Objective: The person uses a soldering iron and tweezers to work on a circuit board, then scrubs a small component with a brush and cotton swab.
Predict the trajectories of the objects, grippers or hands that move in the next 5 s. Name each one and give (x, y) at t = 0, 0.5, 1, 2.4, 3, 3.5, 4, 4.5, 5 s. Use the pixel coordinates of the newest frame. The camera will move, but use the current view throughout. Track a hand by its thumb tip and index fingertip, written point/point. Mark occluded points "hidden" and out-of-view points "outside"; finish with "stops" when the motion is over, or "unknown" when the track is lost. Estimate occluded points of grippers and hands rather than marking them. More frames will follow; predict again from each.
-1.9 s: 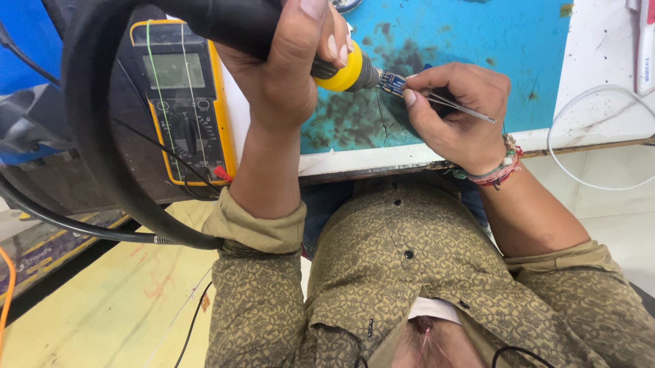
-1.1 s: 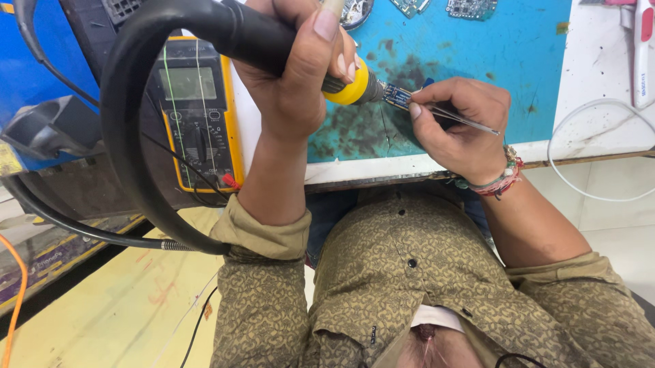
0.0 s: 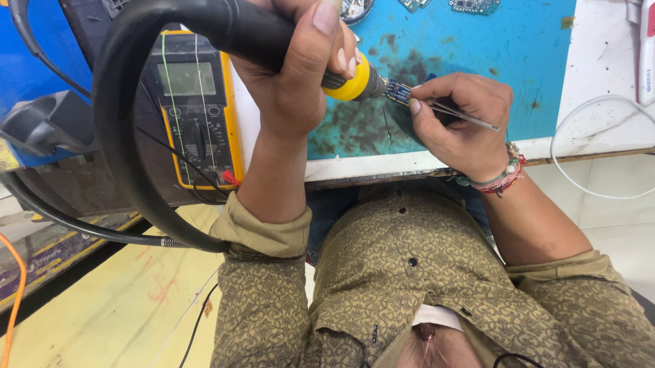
black and yellow hot air gun: (292, 53) (291, 52) (292, 51) (292, 53) (292, 51) (292, 53) (291, 53) (291, 53) (266, 56)
left hand: (323, 9)/(322, 35) (323, 8)/(322, 33) (323, 10)/(325, 35) (323, 14)/(322, 38) (326, 10)/(325, 34) (323, 9)/(320, 33) (322, 11)/(320, 33) (320, 10)/(319, 32) (279, 13)/(285, 35)

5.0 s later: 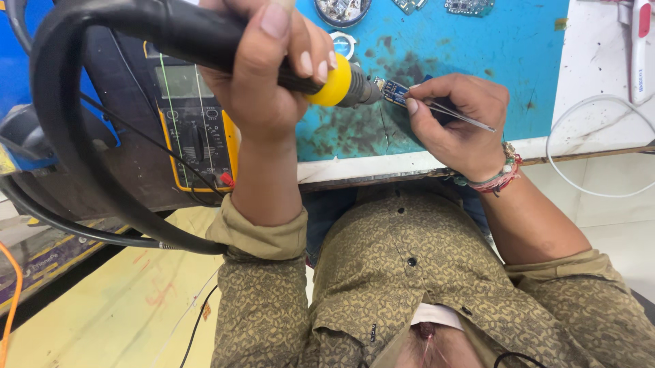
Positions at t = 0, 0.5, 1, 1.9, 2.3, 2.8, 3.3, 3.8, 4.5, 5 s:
black and yellow hot air gun: (261, 56) (258, 55) (259, 56) (13, 257) (33, 119) (48, 133) stops
metal tweezers: (450, 112) (452, 113) (452, 113) (458, 107) (457, 110) (456, 108) (466, 102) (468, 100) (464, 99) (429, 118)
blue circuit board: (402, 95) (403, 94) (403, 94) (404, 106) (408, 108) (408, 106) (419, 106) (413, 87) (416, 90) (419, 84)
white flux syringe: hidden hidden hidden (302, 99) (302, 99) (302, 99) (302, 99) (302, 99) (311, 94) (326, 109)
left hand: (274, 14)/(280, 36) (266, 14)/(273, 31) (267, 12)/(274, 34) (3, 350)/outside (19, 176)/(41, 150) (219, 171)/(230, 157) (369, 119)/(363, 90) (368, 119)/(355, 86) (308, 108)/(297, 78) (322, 115)/(317, 92)
right hand: (412, 99)/(417, 92) (414, 98)/(419, 92) (413, 98)/(418, 92) (430, 95)/(436, 89) (427, 97)/(433, 91) (428, 94)/(434, 84) (441, 89)/(447, 80) (444, 87)/(452, 77) (438, 90)/(451, 75) (402, 108)/(406, 95)

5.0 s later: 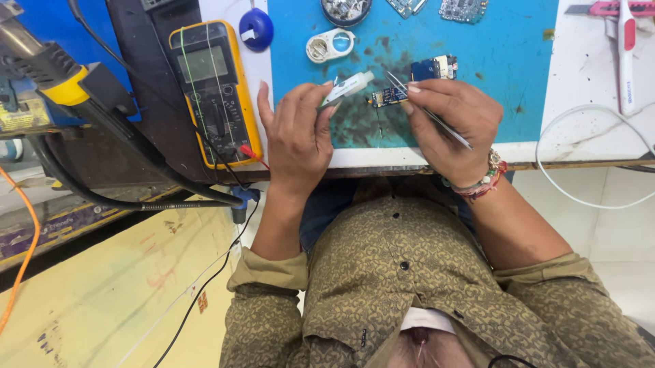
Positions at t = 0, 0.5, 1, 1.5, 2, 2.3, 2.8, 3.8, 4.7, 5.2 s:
metal tweezers: (430, 112) (421, 118) (420, 117) (421, 116) (419, 117) (418, 116) (437, 121) (433, 128) stops
white flux syringe: (333, 95) (335, 93) (336, 94) (336, 95) (336, 96) (337, 95) (360, 71) stops
left hand: (330, 106)/(328, 84) (329, 106)/(328, 87) (329, 106)/(328, 87) (328, 107)/(328, 86) (328, 107)/(328, 87) (329, 107)/(329, 88) (341, 100)/(324, 68) (379, 122)/(383, 101) stops
right hand: (405, 102)/(409, 89) (402, 110)/(403, 100) (399, 108)/(401, 98) (401, 107)/(401, 97) (400, 109)/(399, 99) (400, 106)/(398, 96) (413, 113)/(418, 98) (414, 119)/(415, 109) stops

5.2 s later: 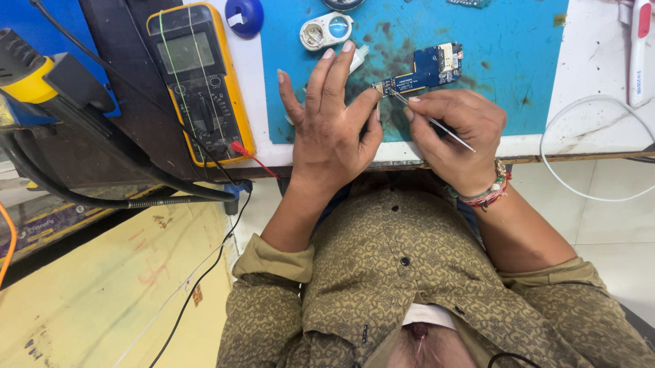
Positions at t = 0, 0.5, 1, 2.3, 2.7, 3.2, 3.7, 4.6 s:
metal tweezers: (433, 121) (431, 119) (439, 114) (544, 10) stops
right hand: (414, 111)/(415, 102) (411, 110)/(414, 101) (419, 105)/(424, 96) (463, 108)/(476, 96) (462, 109)/(473, 98) (466, 107)/(477, 97) (464, 117)/(486, 103) (427, 133)/(439, 123)

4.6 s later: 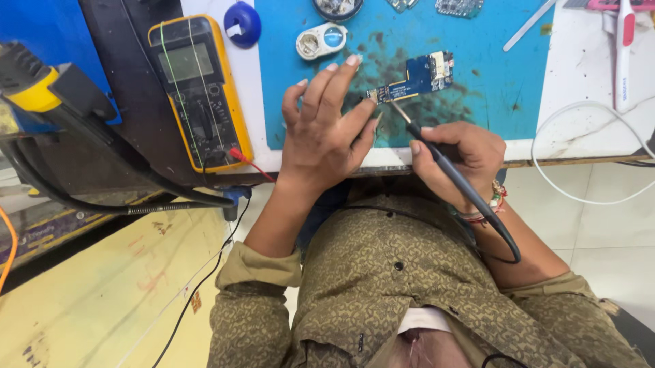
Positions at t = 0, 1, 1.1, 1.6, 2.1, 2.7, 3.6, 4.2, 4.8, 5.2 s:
right hand: (420, 142)/(432, 133) (410, 140)/(422, 134) stops

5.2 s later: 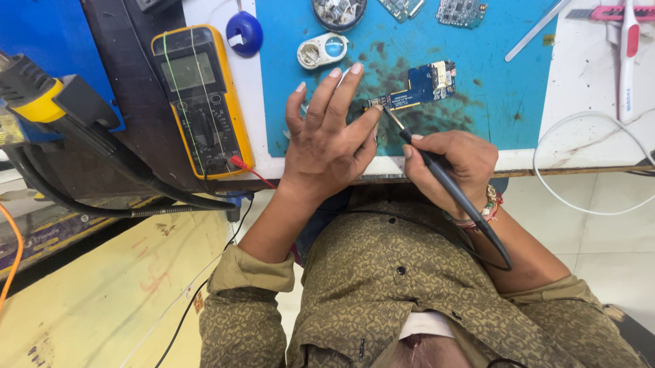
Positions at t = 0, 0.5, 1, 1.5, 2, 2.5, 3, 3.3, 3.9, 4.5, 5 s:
dark grey soldering iron: (437, 171) (438, 168) (440, 167) (439, 168) (464, 149) stops
right hand: (407, 146)/(419, 140) (408, 143)/(419, 136) (410, 144)/(420, 136) (409, 144)/(418, 135) (426, 129)/(432, 122) (422, 131)/(428, 122) (421, 133)/(427, 122) (424, 131)/(429, 123) stops

